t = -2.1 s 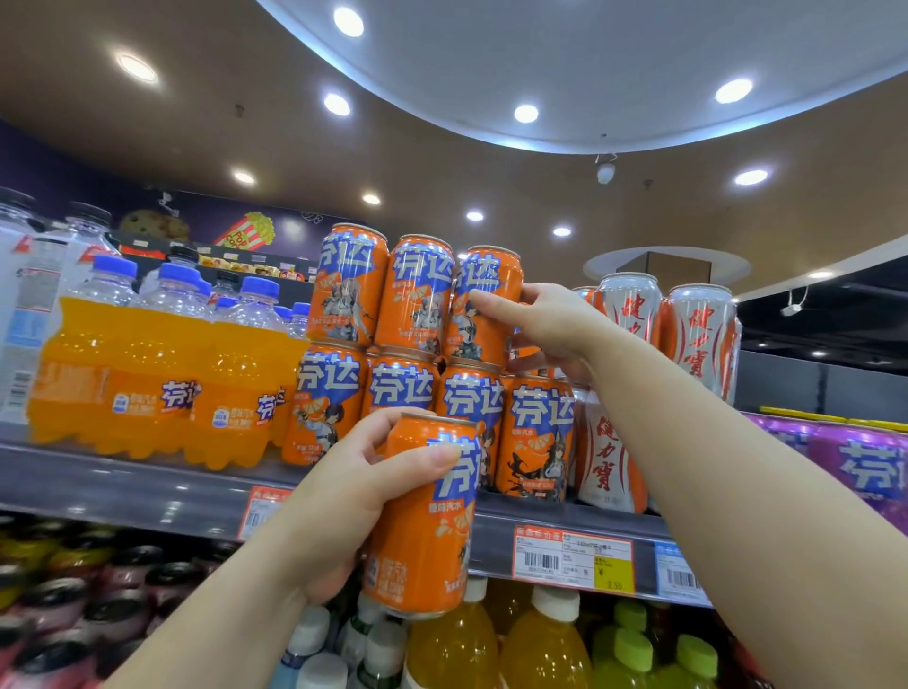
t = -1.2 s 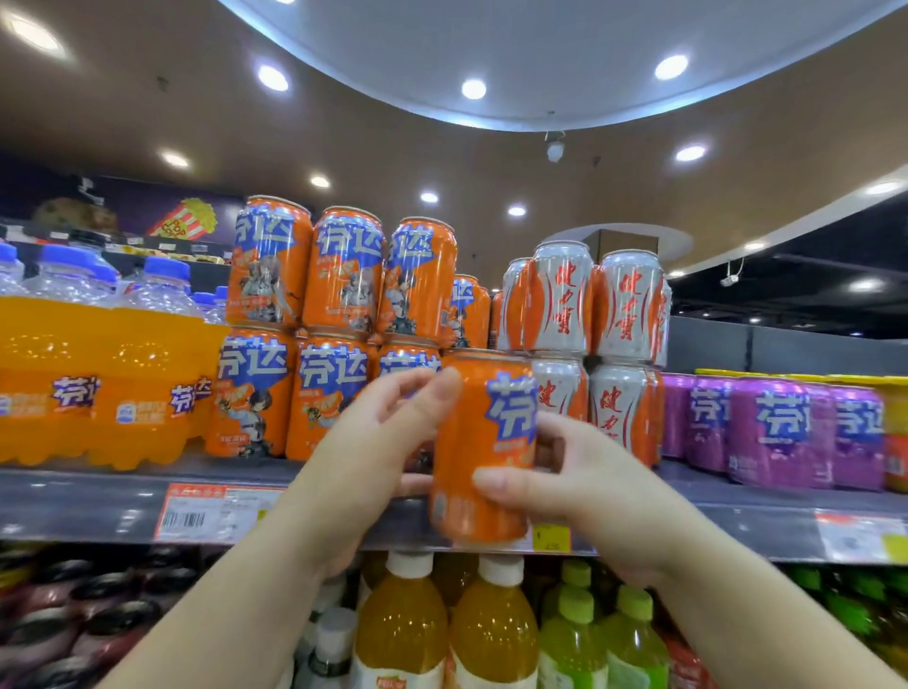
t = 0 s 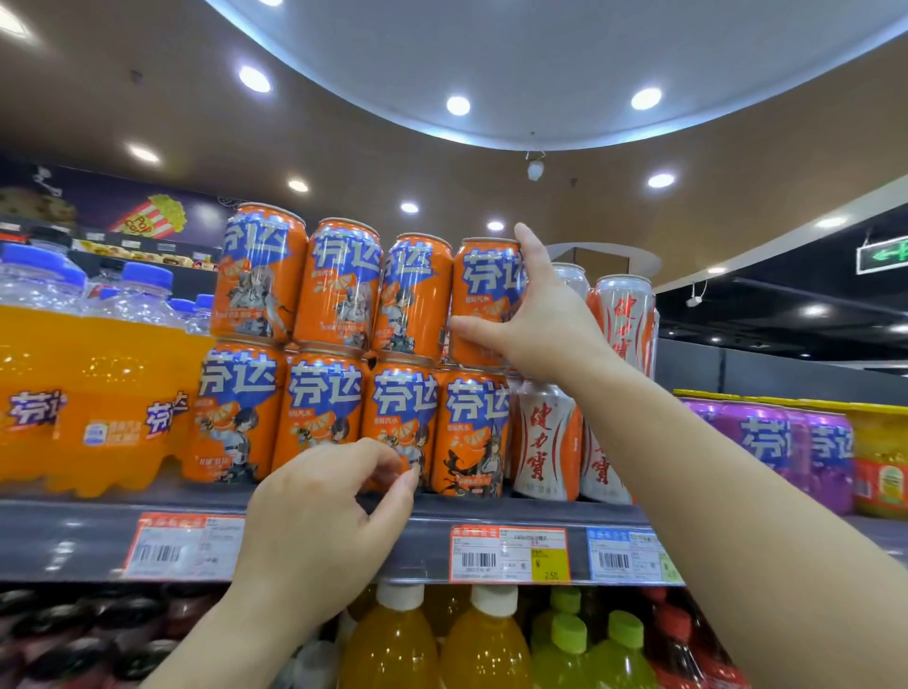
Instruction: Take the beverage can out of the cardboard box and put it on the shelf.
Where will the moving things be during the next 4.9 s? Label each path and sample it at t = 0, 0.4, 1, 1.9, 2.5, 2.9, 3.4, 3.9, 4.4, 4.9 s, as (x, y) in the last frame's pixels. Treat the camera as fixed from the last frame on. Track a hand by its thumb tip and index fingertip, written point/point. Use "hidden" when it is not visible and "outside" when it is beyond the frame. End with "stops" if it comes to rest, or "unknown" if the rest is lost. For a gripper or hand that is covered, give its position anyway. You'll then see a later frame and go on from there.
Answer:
orange Fanta can: (487, 301) (485, 306) (486, 307) (482, 302) (472, 312) (471, 316) stops
left hand: (418, 470)/(413, 477) (417, 471)/(412, 480) (416, 478)/(410, 478) (439, 544)/(423, 446) (434, 548)/(423, 433) (428, 546)/(419, 429) (434, 543)/(418, 419) (441, 543)/(421, 417) (441, 541)/(418, 421) (438, 537)/(413, 426)
right hand: (451, 316)/(520, 221) (447, 318)/(515, 239) (481, 290)/(472, 233) (483, 301)/(460, 251) (474, 312)/(460, 262) (475, 314)/(462, 270) (478, 310)/(475, 282) (478, 307)/(474, 278) (477, 308)/(473, 279) (485, 304)/(472, 250)

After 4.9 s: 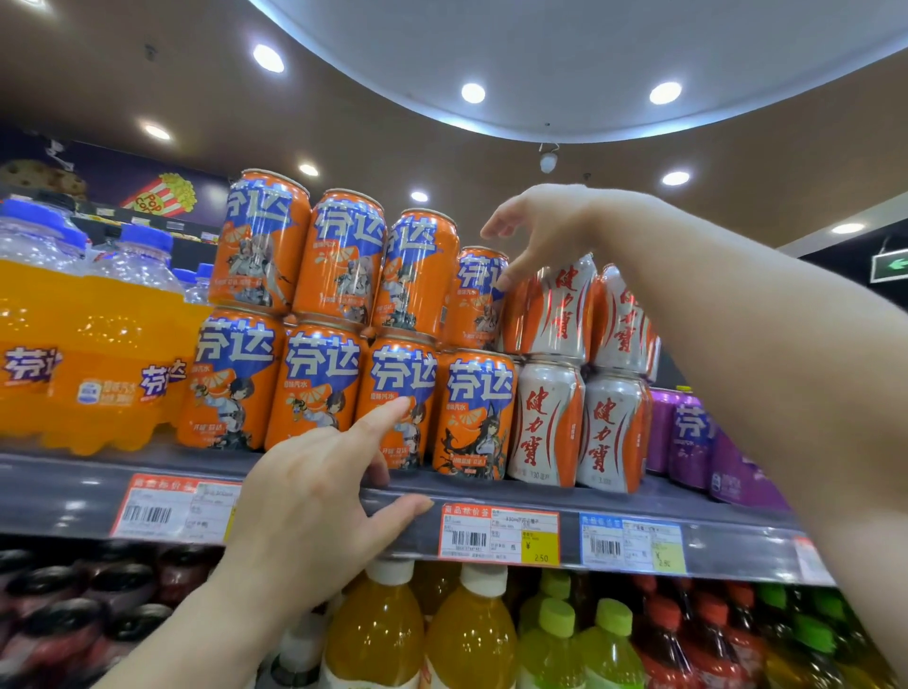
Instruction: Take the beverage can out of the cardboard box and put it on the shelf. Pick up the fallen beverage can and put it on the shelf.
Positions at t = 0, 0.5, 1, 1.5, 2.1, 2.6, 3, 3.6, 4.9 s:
left hand: (430, 513)/(409, 401) (429, 507)/(409, 410) (422, 534)/(389, 450) outside unknown
right hand: (488, 285)/(478, 231) (560, 265)/(559, 228) (547, 422)/(545, 385) outside/(440, 674) unknown

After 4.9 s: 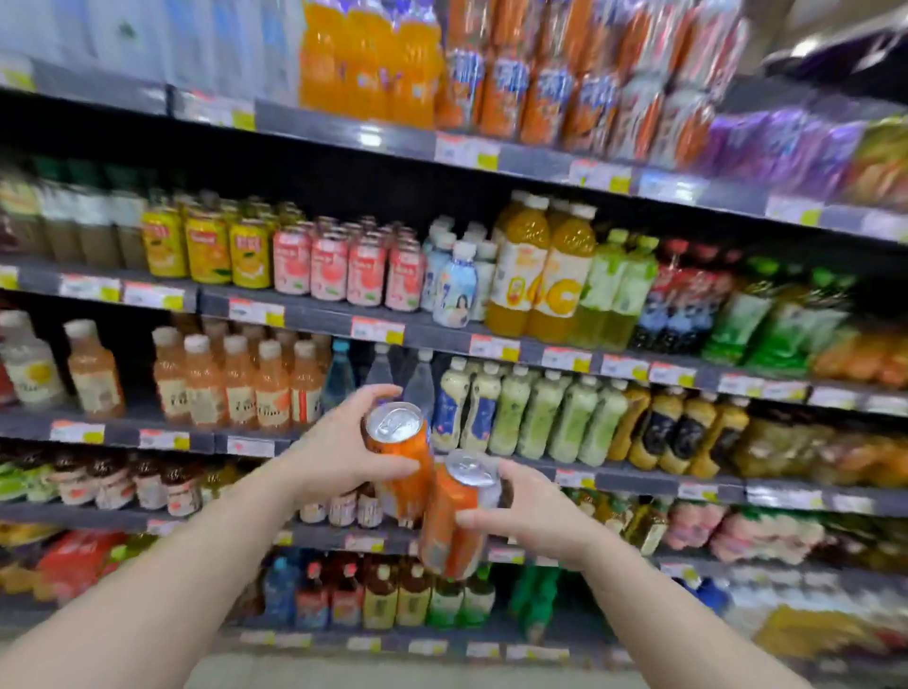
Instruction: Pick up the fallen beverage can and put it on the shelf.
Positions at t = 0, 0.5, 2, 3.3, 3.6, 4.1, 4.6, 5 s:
orange Fanta can: (402, 460) (620, 305) (614, 205) (616, 189) (618, 140) (601, 158) (643, 6) (629, 6)
silver and orange Jianlibao can: (458, 514) (721, 320) (724, 136) (721, 128) stops
left hand: (417, 466)/(408, 385) (670, 283)/(630, 256) (643, 185)/(629, 169) (649, 151)/(623, 153) (636, 125)/(599, 111) (616, 139)/(599, 137) (578, 146)/(569, 131) (580, 147)/(569, 133)
right hand: (453, 520)/(449, 469) (709, 308)/(671, 286) (711, 99)/(721, 125) (616, 192)/(598, 177) (599, 147)/(602, 119) (605, 166)/(592, 147) (636, 4)/(638, 10) (619, 0)/outside

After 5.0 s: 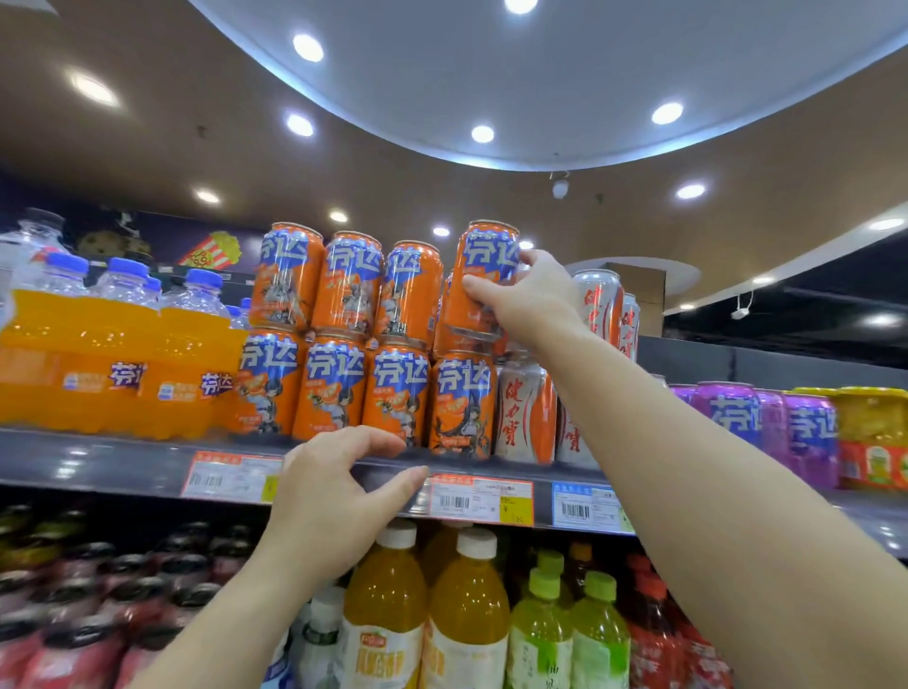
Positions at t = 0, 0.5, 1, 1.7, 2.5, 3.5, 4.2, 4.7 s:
orange Fanta can: (481, 280) (472, 295) (467, 295) (469, 297) stops
left hand: (427, 465)/(409, 442) (422, 469)/(404, 437) (410, 454)/(385, 419) (409, 427)/(378, 395) (410, 426)/(375, 394) (413, 432)/(380, 398) (412, 441)/(378, 401) (416, 441)/(381, 403)
right hand: (461, 275)/(507, 255) (449, 289)/(505, 248) (445, 294)/(500, 232) (439, 326)/(492, 239) (443, 338)/(486, 239) (442, 378)/(465, 331) (517, 361)/(539, 332) (595, 404)/(639, 380)

